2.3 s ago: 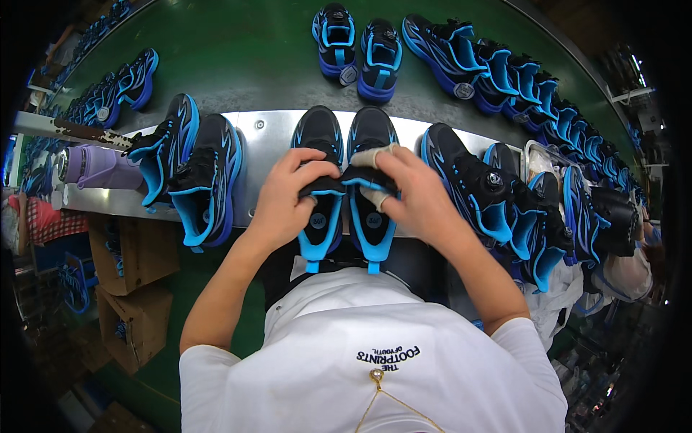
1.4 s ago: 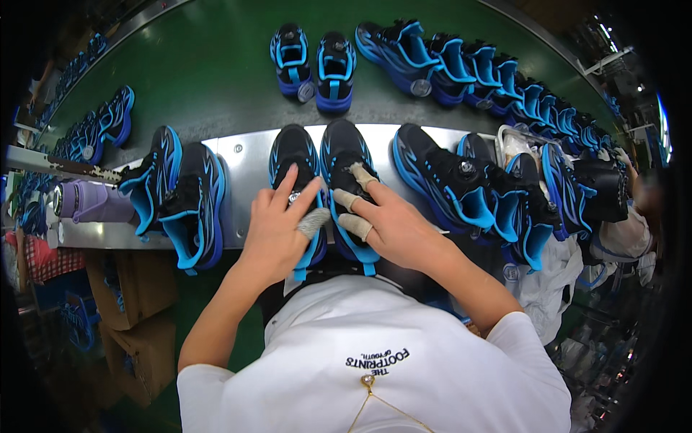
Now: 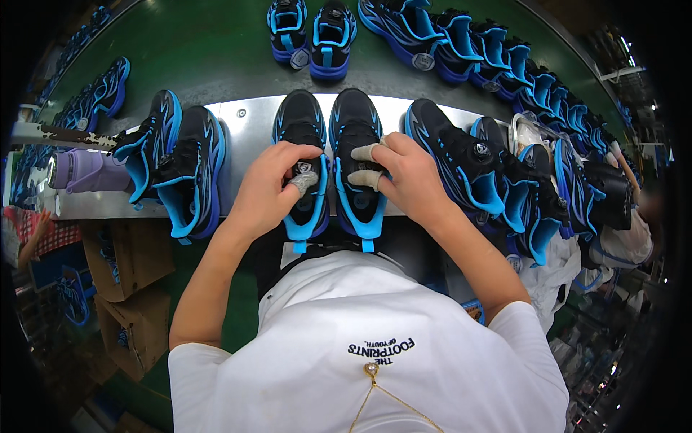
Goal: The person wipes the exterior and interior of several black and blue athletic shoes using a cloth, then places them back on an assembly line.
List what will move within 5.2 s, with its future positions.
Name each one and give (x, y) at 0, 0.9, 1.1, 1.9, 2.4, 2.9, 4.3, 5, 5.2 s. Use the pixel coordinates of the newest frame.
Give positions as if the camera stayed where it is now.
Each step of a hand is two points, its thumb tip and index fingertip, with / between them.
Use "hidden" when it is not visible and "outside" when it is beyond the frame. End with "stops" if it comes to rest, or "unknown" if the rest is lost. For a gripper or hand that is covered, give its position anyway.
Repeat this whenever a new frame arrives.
left hand: (298, 185)/(314, 155) (301, 186)/(316, 149) (296, 180)/(308, 144) (297, 184)/(309, 155) (363, 202)/(375, 194) (361, 200)/(374, 193) (301, 177)/(308, 138) (300, 187)/(306, 167) (307, 186)/(310, 169)
right hand: (363, 180)/(355, 155) (363, 184)/(348, 151) (363, 185)/(346, 151) (365, 182)/(353, 142) (363, 179)/(347, 141) (362, 181)/(347, 141) (376, 148)/(366, 128) (361, 151)/(349, 132) (359, 151)/(347, 134)

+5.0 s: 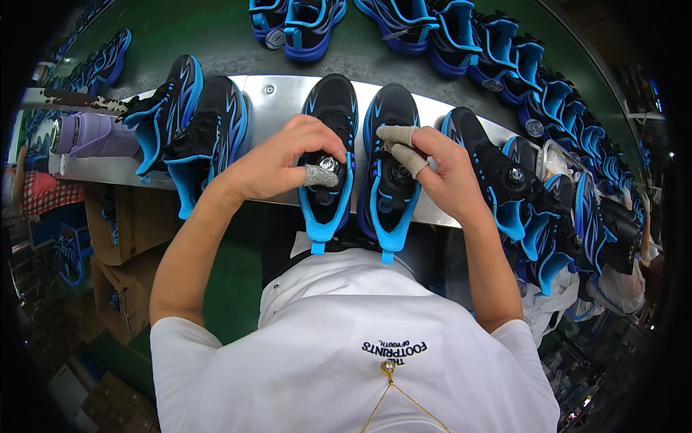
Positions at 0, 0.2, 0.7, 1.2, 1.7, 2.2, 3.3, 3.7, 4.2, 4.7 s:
black and blue athletic shoe: (328, 157) (329, 156) (326, 156) (327, 156) (326, 158) (327, 153) (269, 8) stops
black and blue athletic shoe: (391, 166) (391, 166) (389, 167) (385, 169) (385, 169) (390, 165) (322, 17) stops
black and blue athletic shoe: (396, 22) (396, 22) (396, 22) (396, 22) (396, 22) (396, 22) (420, 61) (324, 152) (331, 160) (327, 166)
black and blue athletic shoe: (452, 38) (452, 38) (452, 38) (452, 38) (452, 38) (452, 38) (498, 93) (386, 173) stops
left hand: (327, 181)/(336, 160) (335, 181)/(339, 163) (295, 195)/(307, 191) (306, 195)/(319, 180) (307, 200)/(322, 182) (341, 256)/(376, 220) (360, 97)/(344, 35) (313, 169)/(299, 122) (318, 178)/(345, 148) (315, 207)/(336, 195)
right hand: (399, 154)/(388, 132) (396, 153)/(386, 133) (376, 158)/(355, 128) (333, 174)/(305, 145) (327, 181)/(308, 152) (341, 105)/(347, 71) (461, 115)/(463, 110) (388, 241)/(384, 200) (399, 191)/(390, 155) (379, 222)/(377, 197)

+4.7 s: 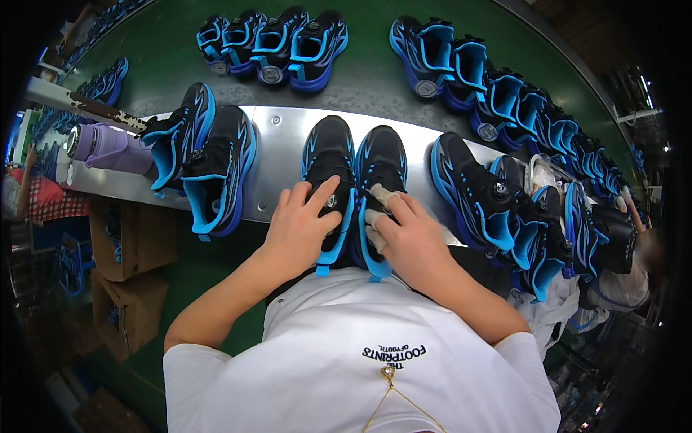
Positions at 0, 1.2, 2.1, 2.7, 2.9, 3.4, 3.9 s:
black and blue athletic shoe: (329, 189) (324, 171) (329, 174) (344, 171) (343, 172) (345, 173) (351, 173)
black and blue athletic shoe: (379, 198) (387, 188) (406, 194) (397, 195) (402, 194) (408, 199) (411, 200)
left hand: (317, 227)/(337, 215) (350, 211)/(364, 182) (321, 189)/(335, 161) (338, 187)/(352, 164) (339, 186)/(353, 164) (340, 185)/(351, 163) (355, 196)/(366, 180)
right hand: (376, 239)/(373, 216) (402, 226)/(399, 188) (405, 221)/(412, 177) (398, 218)/(385, 195) (408, 225)/(397, 182) (432, 206)/(421, 176) (430, 222)/(427, 177)

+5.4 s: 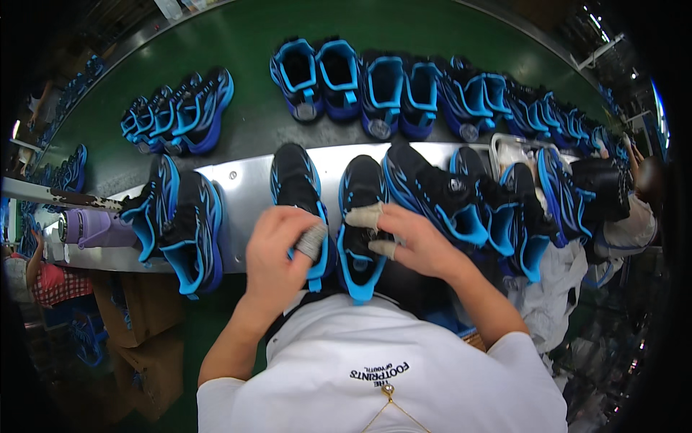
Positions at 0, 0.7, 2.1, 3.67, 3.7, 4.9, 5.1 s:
left hand: (317, 241)/(319, 223) (296, 230)/(300, 208) (305, 224)/(311, 200) (370, 261)/(381, 257) (370, 261)/(380, 256) (310, 227)/(309, 198) (306, 226)/(310, 196)
right hand: (372, 246)/(352, 220) (352, 246)/(335, 215) (369, 252)/(361, 229) (370, 248)/(353, 221) (369, 248)/(354, 220) (387, 192)/(379, 168) (376, 186)/(368, 165)

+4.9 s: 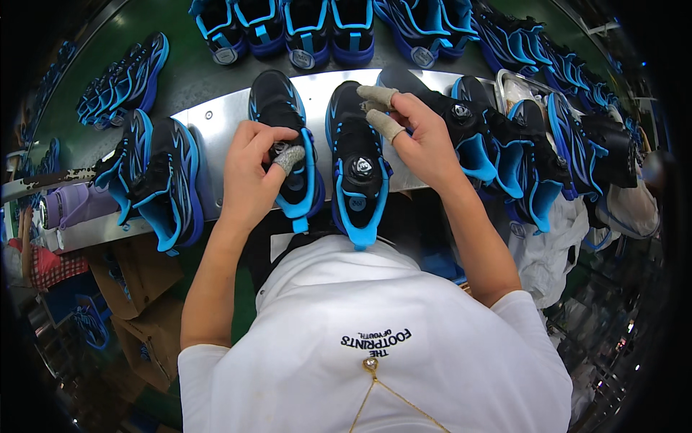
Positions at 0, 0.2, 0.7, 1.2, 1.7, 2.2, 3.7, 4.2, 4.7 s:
left hand: (289, 162)/(288, 130) (286, 161)/(288, 127) (283, 168)/(290, 128) (291, 159)/(280, 123) (298, 161)/(274, 141) (286, 168)/(288, 146) (353, 208)/(365, 199) (360, 189)/(349, 172) (345, 198)/(337, 171)
right hand: (376, 120)/(367, 94) (364, 113)/(354, 91) (328, 105)/(319, 90) (294, 103)/(288, 91) (295, 103)/(288, 89) (290, 104)/(282, 89) (376, 161)/(376, 116) (360, 201)/(356, 139) (357, 205)/(353, 138)

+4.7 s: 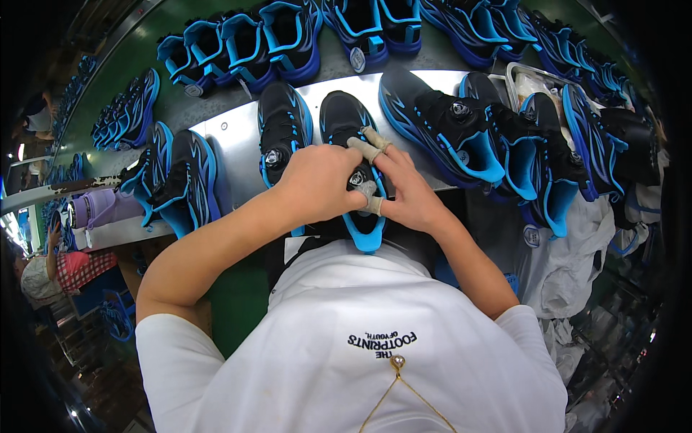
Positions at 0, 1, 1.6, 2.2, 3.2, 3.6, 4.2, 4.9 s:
black and blue athletic shoe: (283, 149) (283, 149) (283, 149) (279, 135) (233, 42) stops
black and blue athletic shoe: (355, 170) (355, 169) (350, 165) (344, 164) (277, 21) stops
black and blue athletic shoe: (182, 63) (182, 63) (182, 63) (182, 63) (150, 78) (196, 142) (219, 184) (236, 190)
black and blue athletic shoe: (212, 52) (212, 52) (212, 52) (212, 52) (177, 63) (241, 123) (255, 161) (279, 165)
black and blue athletic shoe: (248, 51) (248, 51) (248, 51) (243, 51) outside stops
black and blue athletic shoe: (292, 41) (292, 41) (292, 41) (281, 30) (399, 3) stops
left hand: (351, 201)/(343, 174) (354, 196)/(369, 155) (343, 215)/(358, 186) (325, 197)/(320, 195) (193, 87)/(180, 85) (296, 203)/(278, 184) (280, 189)/(267, 152) (293, 206)/(296, 179)
right hand: (363, 208)/(355, 141) (361, 207)/(359, 140) (367, 181)/(356, 130) (261, 88)/(272, 65) (382, 70)/(377, 49) (313, 144)/(280, 70) (329, 163)/(298, 131) (363, 177)/(320, 154)

